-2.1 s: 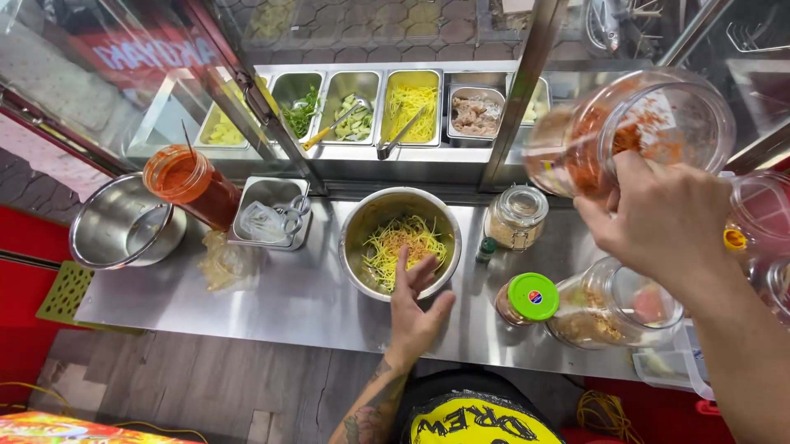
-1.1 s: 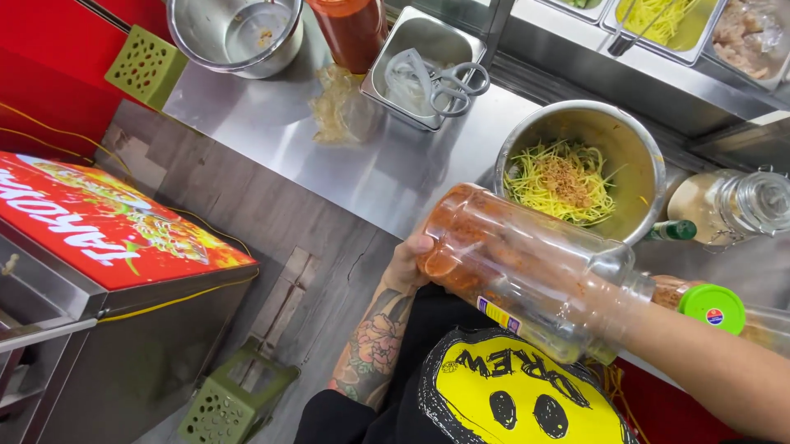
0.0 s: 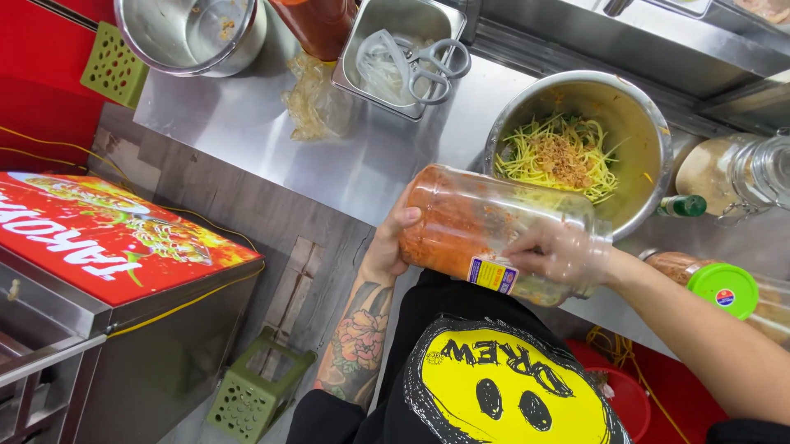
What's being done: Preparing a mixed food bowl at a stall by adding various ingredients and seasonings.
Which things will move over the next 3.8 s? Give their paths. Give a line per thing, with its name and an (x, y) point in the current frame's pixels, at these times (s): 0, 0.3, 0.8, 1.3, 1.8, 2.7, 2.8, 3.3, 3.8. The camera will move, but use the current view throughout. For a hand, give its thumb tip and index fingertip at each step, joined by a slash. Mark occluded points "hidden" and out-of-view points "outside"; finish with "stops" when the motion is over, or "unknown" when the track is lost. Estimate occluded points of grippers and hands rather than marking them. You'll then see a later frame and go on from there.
clear jar of orange flakes: (500, 237) (463, 219) (422, 204) (493, 211) (505, 217) (450, 200) (487, 200) outside outside
small white seasoning spoon: hidden (524, 230) (623, 162) hidden hidden (642, 201) (674, 239) hidden hidden
left hand: (411, 208)/(434, 176) (378, 204)/(408, 189) (350, 205)/(376, 187) (402, 188)/(436, 176) (411, 191)/(437, 167) (390, 191)/(417, 174) (434, 187)/(463, 168) (746, 208)/(731, 146) (597, 214)/(578, 176)
right hand: (512, 262)/(513, 265) (558, 243)/(538, 234) (650, 192)/(646, 186) (564, 223)/(551, 211) (522, 242)/(509, 233) (702, 228)/(697, 214) (705, 253)/(701, 234) outside outside

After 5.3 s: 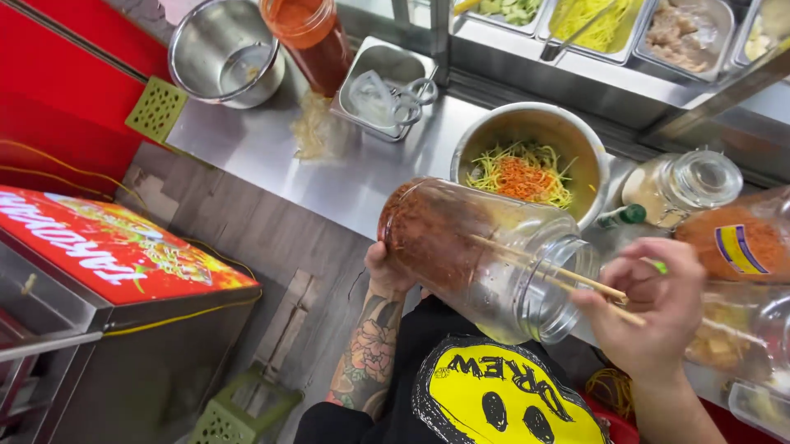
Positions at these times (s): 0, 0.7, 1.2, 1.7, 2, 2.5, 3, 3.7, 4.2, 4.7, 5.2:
clear jar of brown shredded jerky: (485, 257) (501, 241) (508, 244) (497, 241) (495, 240) (495, 234) (466, 217) (404, 199) (452, 216) (429, 194) (556, 224)
pair of wooden chopsticks: (562, 279) (525, 237) (508, 254) (512, 247) (527, 242) (526, 243) (555, 227) (604, 193) (530, 212) (620, 205) (622, 247)
left hand: (380, 245)/(412, 207) (383, 211)/(417, 192) (390, 202)/(424, 193) (385, 201)/(418, 193) (383, 202)/(416, 193) (386, 198)/(417, 190) (372, 192)/(401, 184) (333, 194)/(351, 178) (371, 195)/(396, 183) (362, 195)/(382, 174) (498, 210)/(521, 189)
right hand: (586, 306)/(637, 269) (538, 245)/(542, 232) (545, 263)/(535, 247) (529, 264)/(518, 246) (547, 244)/(540, 229) (546, 244)/(538, 231) (582, 216)/(570, 213) (617, 185)/(612, 176) (536, 205)/(528, 194) (654, 204)/(648, 192) (682, 315)/(755, 251)

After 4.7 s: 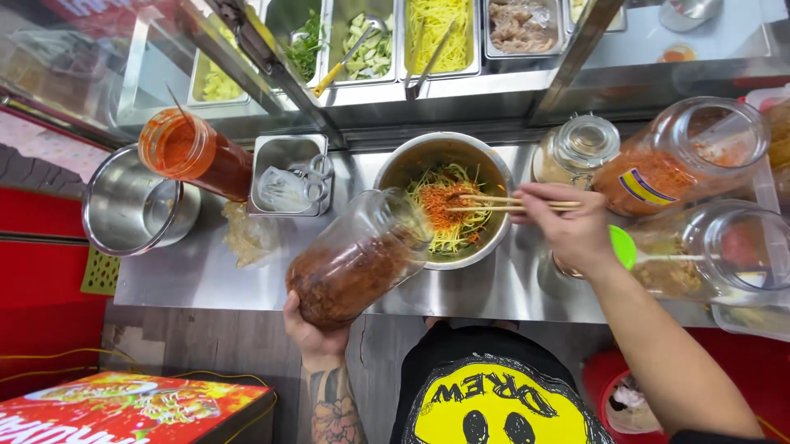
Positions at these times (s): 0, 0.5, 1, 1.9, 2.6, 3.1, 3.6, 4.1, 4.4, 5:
clear jar of brown shredded jerky: (358, 259) (462, 242) outside outside outside outside outside outside outside outside
pair of wooden chopsticks: (516, 203) (528, 234) outside outside outside outside outside outside outside outside
left hand: (292, 293)/(308, 260) (406, 263)/(426, 227) outside outside outside outside outside outside outside outside
right hand: (534, 198)/(526, 188) (587, 297)/(615, 218) outside outside outside outside outside outside outside outside

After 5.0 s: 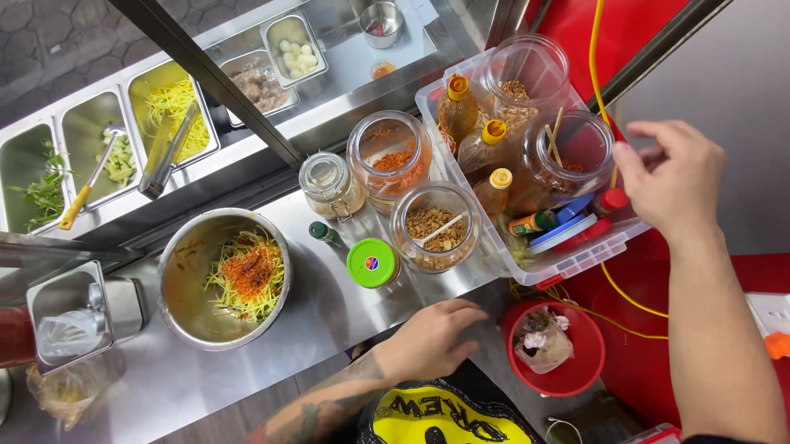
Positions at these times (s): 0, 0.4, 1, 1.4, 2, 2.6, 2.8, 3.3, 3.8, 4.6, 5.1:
square peanut jar with floral label: (521, 84) (514, 79) (470, 50) (160, 404) outside (157, 414) (145, 402) (112, 428) (130, 411) (76, 386) (327, 115)
white plastic peanut spoon: hidden hidden hidden hidden hidden hidden outside outside outside (95, 389) (17, 273)
left hand: (471, 350)/(483, 319) (354, 373)/(345, 348) (328, 321)/(303, 274) outside/(126, 351) outside outside/(112, 407) outside/(109, 416) outside outside/(102, 421) (35, 429)/(78, 375) (308, 202)/(289, 158)
right hand: (609, 151)/(622, 135) (509, 111)/(512, 104) (497, 92)/(494, 87) outside/(146, 442) outside (166, 413)/(160, 420) (144, 404)/(135, 403) (159, 343)/(152, 338) (153, 400)/(146, 399) (139, 355)/(114, 355) (375, 193)/(400, 186)

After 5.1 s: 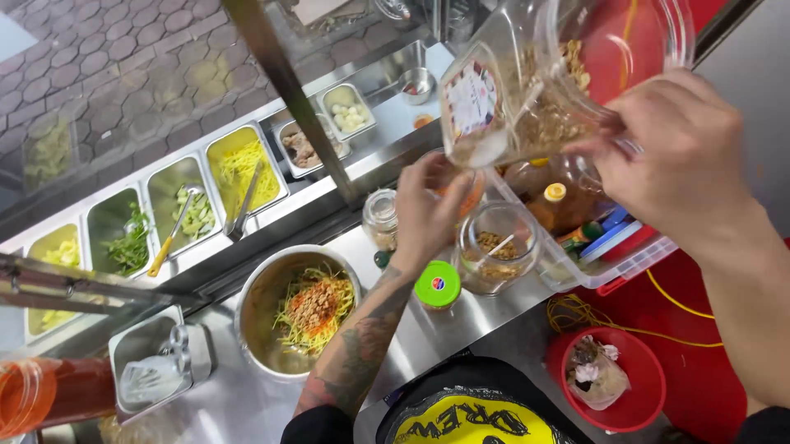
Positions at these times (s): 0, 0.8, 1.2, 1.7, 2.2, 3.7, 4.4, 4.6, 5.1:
square peanut jar with floral label: (555, 80) (568, 98) (555, 91) stops
orange oil bottle with red label: (548, 205) (563, 195) (443, 230) (281, 288) (230, 311) (249, 313) (252, 293) (261, 282) (264, 301)
left hand: (464, 185)/(437, 156) (535, 180)/(517, 166) (364, 260)/(358, 250) (244, 392)/(260, 376) outside outside outside outside (266, 385)/(258, 383)
right hand: (569, 147)/(606, 131) (604, 125)/(606, 110) (567, 165)/(568, 150) (265, 340)/(259, 283) (216, 335)/(219, 320) (233, 325)/(242, 308) (236, 308)/(249, 294) (243, 302)/(257, 288) (244, 316)/(258, 299)

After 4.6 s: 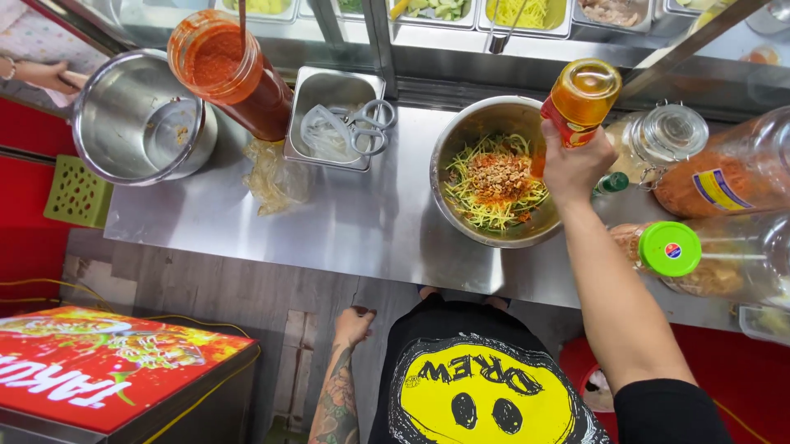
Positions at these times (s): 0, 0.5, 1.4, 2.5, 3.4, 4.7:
orange oil bottle with red label: (575, 111) (580, 135) (618, 145) outside outside hidden
brown sauce bottle with yellow cap: outside outside outside outside outside (705, 203)
left hand: (374, 309)/(367, 308) (505, 216)/(496, 209) (481, 210)/(459, 191) (780, 159)/outside outside (407, 260)/(382, 241)
right hand: (542, 120)/(559, 115) (559, 137)/(569, 128) (593, 157)/(603, 140) outside outside (688, 206)/(734, 180)

